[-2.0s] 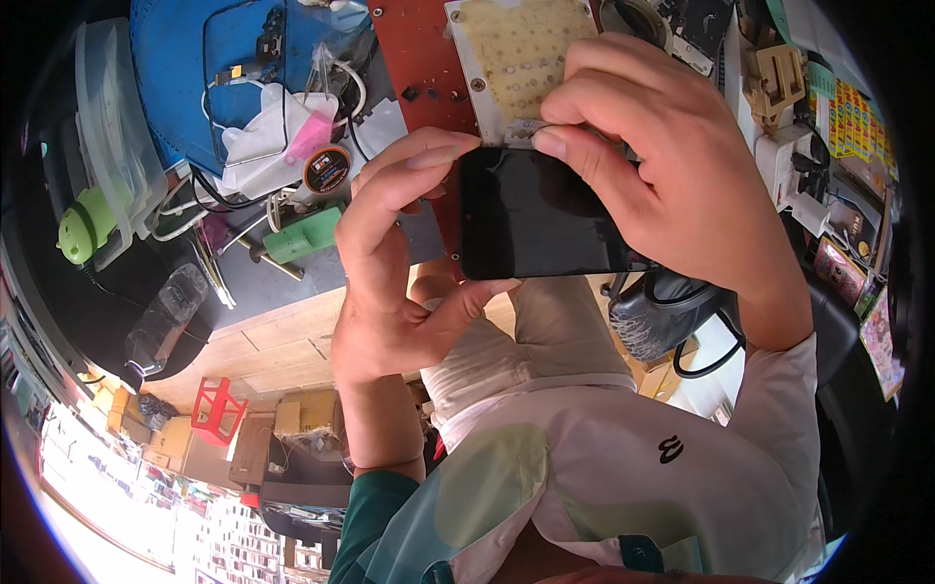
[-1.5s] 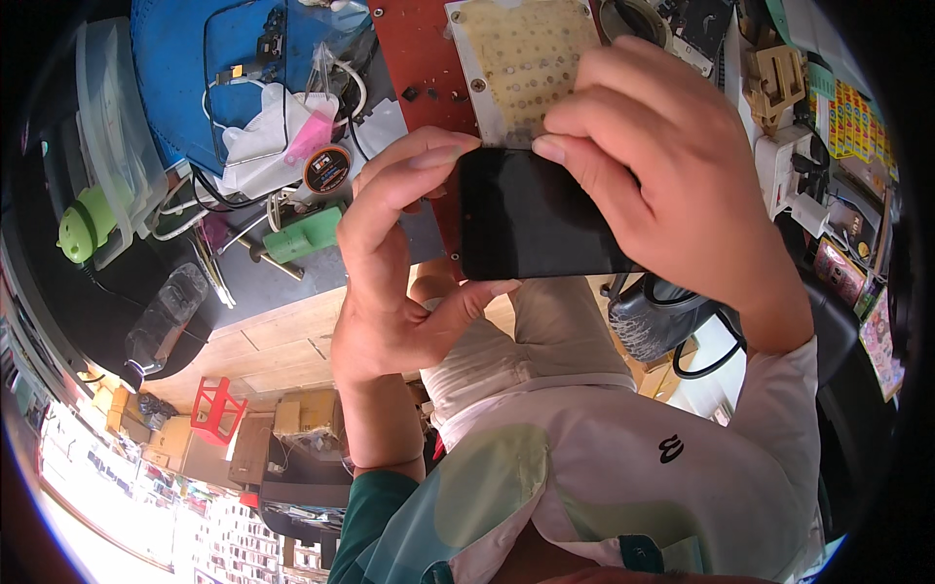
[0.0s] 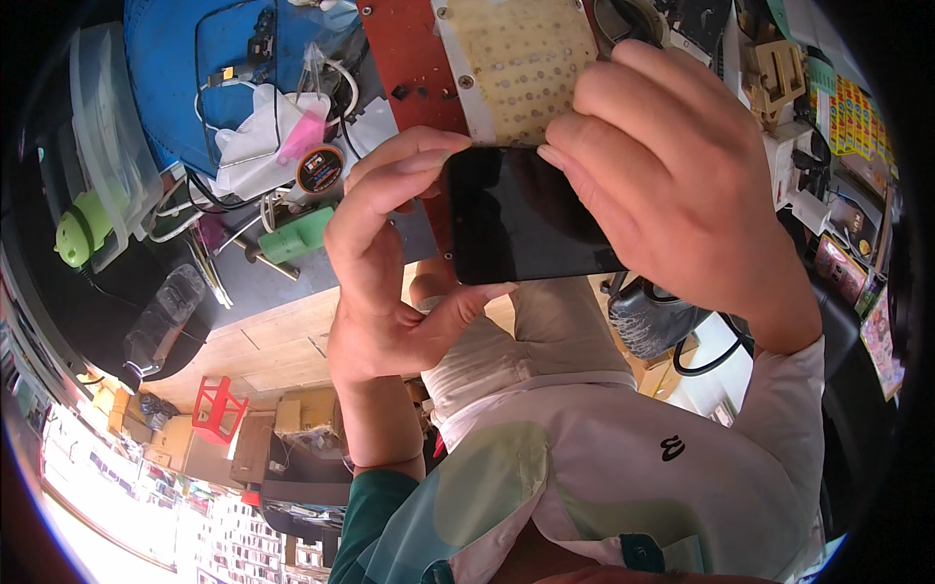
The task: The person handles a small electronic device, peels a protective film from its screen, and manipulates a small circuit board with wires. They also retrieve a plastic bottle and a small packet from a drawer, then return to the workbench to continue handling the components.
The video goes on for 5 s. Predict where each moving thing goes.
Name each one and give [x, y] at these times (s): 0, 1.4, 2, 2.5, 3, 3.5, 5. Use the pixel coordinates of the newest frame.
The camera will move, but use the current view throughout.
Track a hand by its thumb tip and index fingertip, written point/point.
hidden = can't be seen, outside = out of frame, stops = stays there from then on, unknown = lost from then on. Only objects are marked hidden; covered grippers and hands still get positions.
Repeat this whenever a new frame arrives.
steel razor blade: [523, 146] [529, 133] [529, 132] [529, 132] [529, 132] [529, 133] [547, 140]
left hand: [508, 288]/[438, 160] [511, 289]/[406, 145] [512, 289]/[409, 147] [508, 275]/[424, 166] [508, 271]/[425, 164] [511, 275]/[429, 166] [520, 281]/[435, 160]
right hand: [565, 158]/[574, 139] [573, 137]/[599, 135] [577, 134]/[599, 131] [574, 139]/[600, 140] [577, 139]/[607, 144] [578, 137]/[616, 139] [583, 154]/[612, 141]

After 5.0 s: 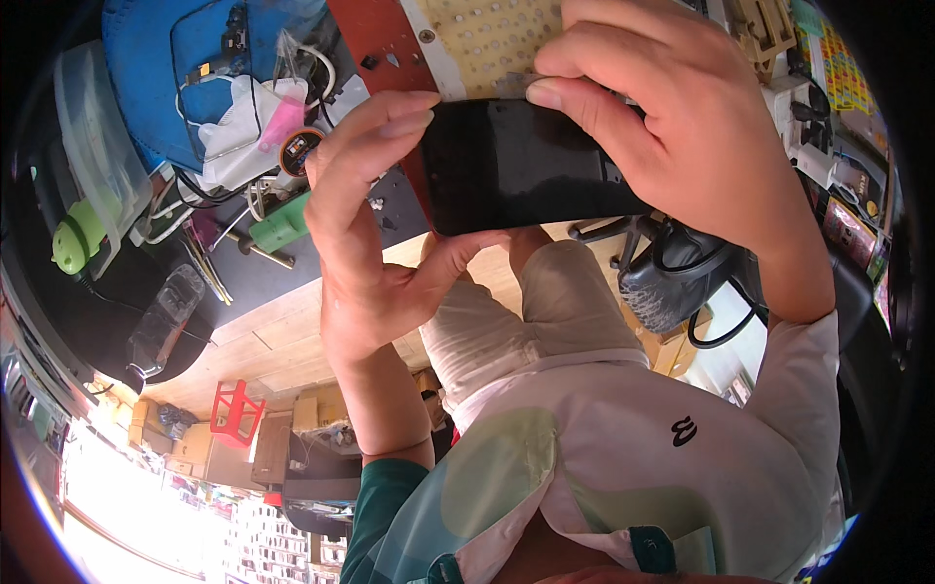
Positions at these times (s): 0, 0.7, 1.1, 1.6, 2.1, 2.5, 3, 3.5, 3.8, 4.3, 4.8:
steel razor blade: [517, 86] [514, 84] [512, 85] [519, 85] [526, 85] [524, 84] [524, 82] [524, 81] [530, 86] [538, 94] [539, 83]
left hand: [511, 245]/[395, 113] [510, 244]/[397, 118] [511, 244]/[395, 123] [509, 240]/[414, 128] unknown
right hand: [559, 97]/[587, 80] [555, 85]/[579, 78] [556, 93]/[588, 83] [604, 122]/[604, 88] [566, 90]/[595, 79] [563, 88]/[589, 81] [561, 88]/[584, 82] [567, 89]/[584, 80] [591, 109]/[610, 78] [618, 120]/[644, 103] [574, 92]/[598, 81]

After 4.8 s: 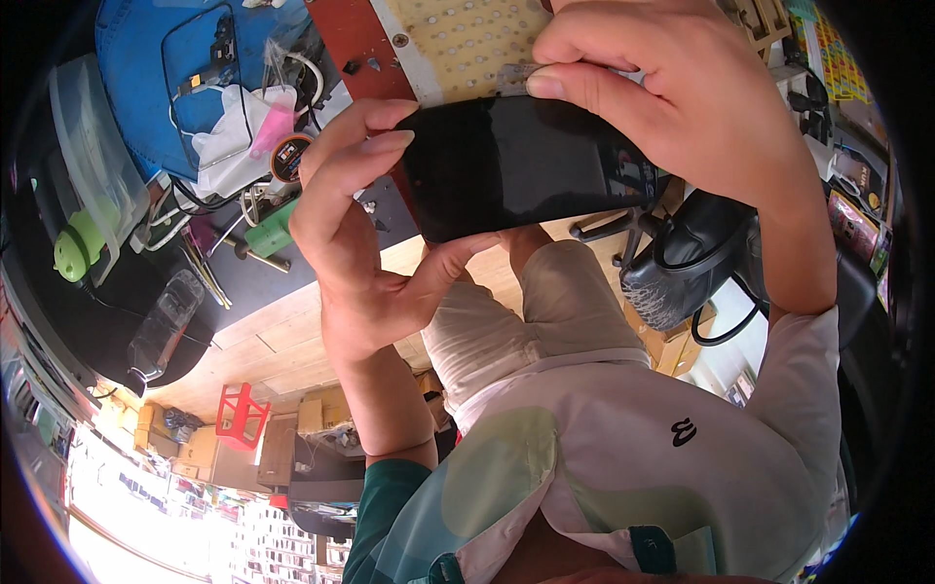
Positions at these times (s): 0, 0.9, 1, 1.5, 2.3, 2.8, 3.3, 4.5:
left hand: [502, 249]/[375, 137] [502, 242]/[382, 142] [502, 244]/[382, 142] [504, 244]/[379, 143] [503, 244]/[386, 147] [502, 242]/[388, 149] [508, 244]/[396, 154] [490, 248]/[364, 163]
right hand: [552, 86]/[578, 74] [582, 87]/[629, 85] [582, 89]/[628, 88] [563, 90]/[599, 80] [550, 83]/[587, 77] [547, 86]/[586, 78] [581, 109]/[611, 85] [570, 81]/[594, 70]

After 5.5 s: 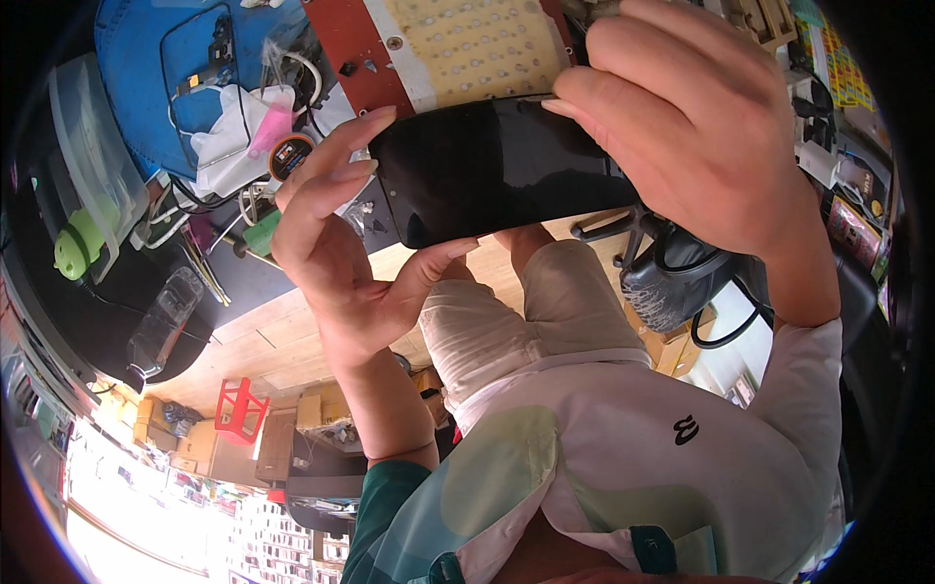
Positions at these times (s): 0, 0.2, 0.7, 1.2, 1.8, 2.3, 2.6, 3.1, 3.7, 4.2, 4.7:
black smartphone: [505, 164] [504, 161] [505, 163] [500, 161] [489, 163] [468, 171] [464, 171] [463, 170] stops
steel razor blade: [532, 96] [529, 93] [523, 86] [522, 78] [515, 97] [434, 106] [429, 99] [434, 89] [434, 107] [397, 103] [404, 95]
left hand: [484, 256]/[358, 166] [483, 253]/[357, 164] [482, 252]/[357, 165] [482, 249]/[357, 168] [480, 240]/[360, 165] [487, 245]/[346, 160] [486, 243]/[331, 158] [489, 246]/[336, 154] [479, 233]/[348, 158] [492, 247]/[334, 155] [489, 245]/[332, 160]
right hand: [595, 105]/[630, 89] [594, 103]/[633, 90] [561, 83]/[587, 71] [554, 82]/[586, 74] [566, 109]/[559, 77] [479, 107]/[483, 84] [474, 88]/[499, 80] [460, 88]/[490, 82] [483, 109]/[473, 89] [438, 92]/[453, 77] [440, 86]/[472, 78]

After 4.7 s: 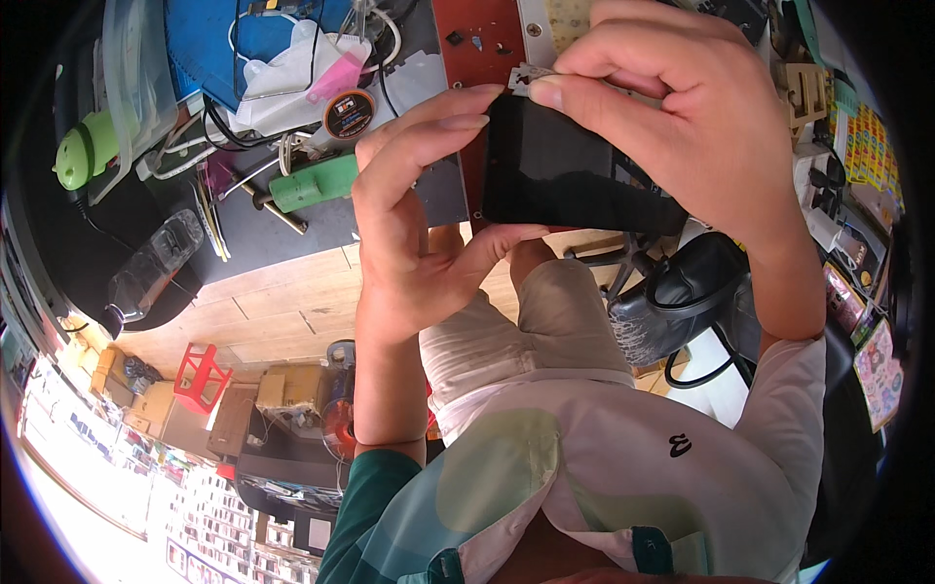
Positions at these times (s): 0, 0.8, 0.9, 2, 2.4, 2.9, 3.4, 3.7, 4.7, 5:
clear plastic bottle with black cap: [155, 266] [155, 266] [155, 266] [155, 266] [155, 266] [155, 266] [149, 307] [478, 365] [569, 338] [571, 342]
left hand: [549, 246]/[453, 117] [425, 257]/[312, 185] [317, 257]/[249, 234] [481, 195]/[460, 160] [483, 195]/[448, 147] [185, 257]/[151, 325] [140, 300]/[139, 314] [495, 403]/[454, 323] [593, 312]/[573, 275] [599, 314]/[584, 277]
right hand: [567, 86]/[596, 89] [575, 120]/[584, 60] [582, 125]/[590, 57] [678, 157]/[690, 132] [681, 151]/[685, 129] [736, 234]/[759, 187] [529, 404]/[572, 324] [480, 459]/[496, 345] [569, 370]/[565, 323] [573, 370]/[567, 317]

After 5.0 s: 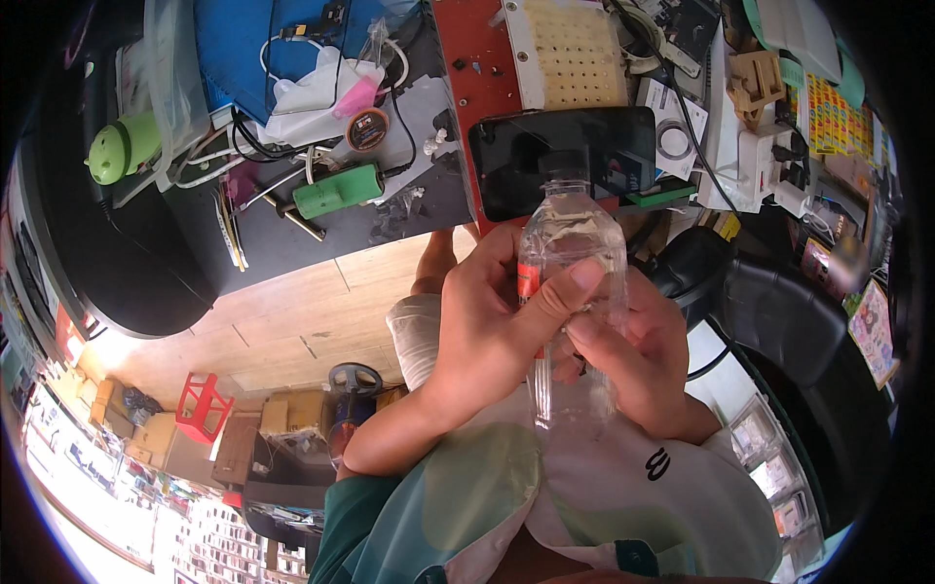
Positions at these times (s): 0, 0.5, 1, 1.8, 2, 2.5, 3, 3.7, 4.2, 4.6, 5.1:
black smartphone: [564, 149] [564, 149] [564, 149] [564, 149] [564, 149] [564, 149] [542, 167] stops
clear plastic bottle with black cap: [573, 292] [563, 312] [193, 298] [184, 289] [188, 298] [194, 281] stops
left hand: [592, 268]/[576, 249] [580, 325]/[548, 265] [203, 302]/[174, 301] [200, 288]/[167, 305] [208, 294]/[172, 324] [488, 260]/[421, 204] [511, 227]/[453, 173] [520, 247]/[434, 155] [524, 247]/[442, 159] [526, 242]/[445, 165] [526, 236]/[445, 170]
right hand: [578, 324]/[567, 284] [573, 361]/[582, 297] [570, 131]/[565, 95] [547, 115]/[539, 89] [531, 118]/[529, 96] [532, 120]/[534, 98] [532, 105]/[545, 95] [525, 91]/[535, 81] [532, 93]/[550, 85] [532, 92]/[558, 89] [536, 90]/[560, 91]

